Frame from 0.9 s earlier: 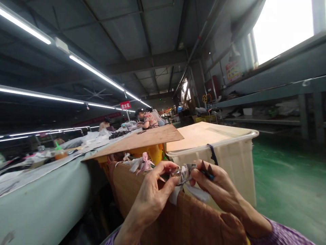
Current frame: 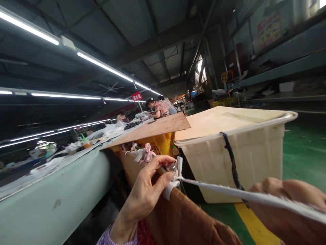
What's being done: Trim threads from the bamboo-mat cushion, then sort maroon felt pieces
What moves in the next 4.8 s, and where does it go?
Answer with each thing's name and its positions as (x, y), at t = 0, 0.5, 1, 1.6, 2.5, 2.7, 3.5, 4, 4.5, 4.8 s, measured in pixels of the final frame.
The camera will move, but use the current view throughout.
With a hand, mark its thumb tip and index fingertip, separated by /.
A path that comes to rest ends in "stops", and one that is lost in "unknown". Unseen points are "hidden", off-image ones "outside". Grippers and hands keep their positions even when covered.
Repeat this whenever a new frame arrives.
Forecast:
white fabric strip: (196, 184) (176, 181) (173, 180) (177, 179) (171, 168) (171, 166) (185, 185) (202, 179) (190, 183) (187, 180)
dark thread snips: (199, 175) (200, 178) (190, 168) (215, 148) (175, 145) (170, 145) (203, 179) (223, 188) (218, 180) (198, 171)
left hand: (171, 172)/(173, 162) (171, 172)/(172, 162) (172, 172)/(176, 167) (171, 174)/(177, 179) (163, 178)/(166, 180) (166, 180)/(169, 181) (178, 176)/(185, 181) (187, 172)/(189, 183) (188, 175)/(193, 190) (183, 176)/(189, 190)

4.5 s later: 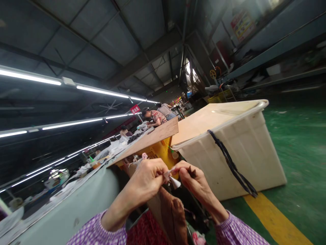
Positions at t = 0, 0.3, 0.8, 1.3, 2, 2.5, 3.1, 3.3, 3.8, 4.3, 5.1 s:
white fabric strip: (172, 179) (170, 177) (168, 177) (163, 170) (155, 181) (154, 182) (165, 173) (165, 175) (161, 176) (162, 175) (167, 177)
dark thread snips: (192, 172) (177, 169) (180, 164) (182, 168) (168, 167) (168, 167) (178, 178) (176, 166) (179, 179) (175, 168) (177, 166)
left hand: (166, 173)/(170, 184) (163, 174)/(167, 184) (166, 163)/(165, 167) (162, 173)/(157, 178) (152, 192)/(153, 204) (153, 190)/(151, 203) (161, 173)/(165, 178) (163, 172)/(168, 178) (163, 174)/(165, 175) (159, 175)/(163, 177) (160, 169)/(166, 174)
right hand: (176, 173)/(171, 176) (164, 171)/(166, 173) (169, 162)/(165, 164) (174, 168)/(172, 169) (163, 165)/(165, 170) (167, 169)/(170, 173) (171, 175)/(171, 181) (173, 162)/(167, 165) (169, 175)/(168, 184) (162, 171)/(161, 173) (164, 169)/(165, 172)

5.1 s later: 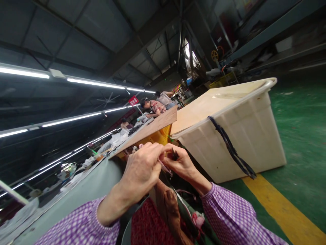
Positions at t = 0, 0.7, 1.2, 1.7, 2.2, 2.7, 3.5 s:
white fabric strip: (164, 166) (158, 166) (160, 165) (162, 169) (157, 168) (156, 167) (159, 161)
dark thread snips: (174, 154) (170, 154) (170, 152) (177, 156) (172, 149) (170, 146) (170, 161)
left hand: (156, 159)/(162, 163) (155, 159)/(155, 158) (156, 157)/(156, 158) (158, 155)/(161, 159) (157, 160)/(163, 158) (155, 157)/(162, 158) (153, 165)/(152, 173)

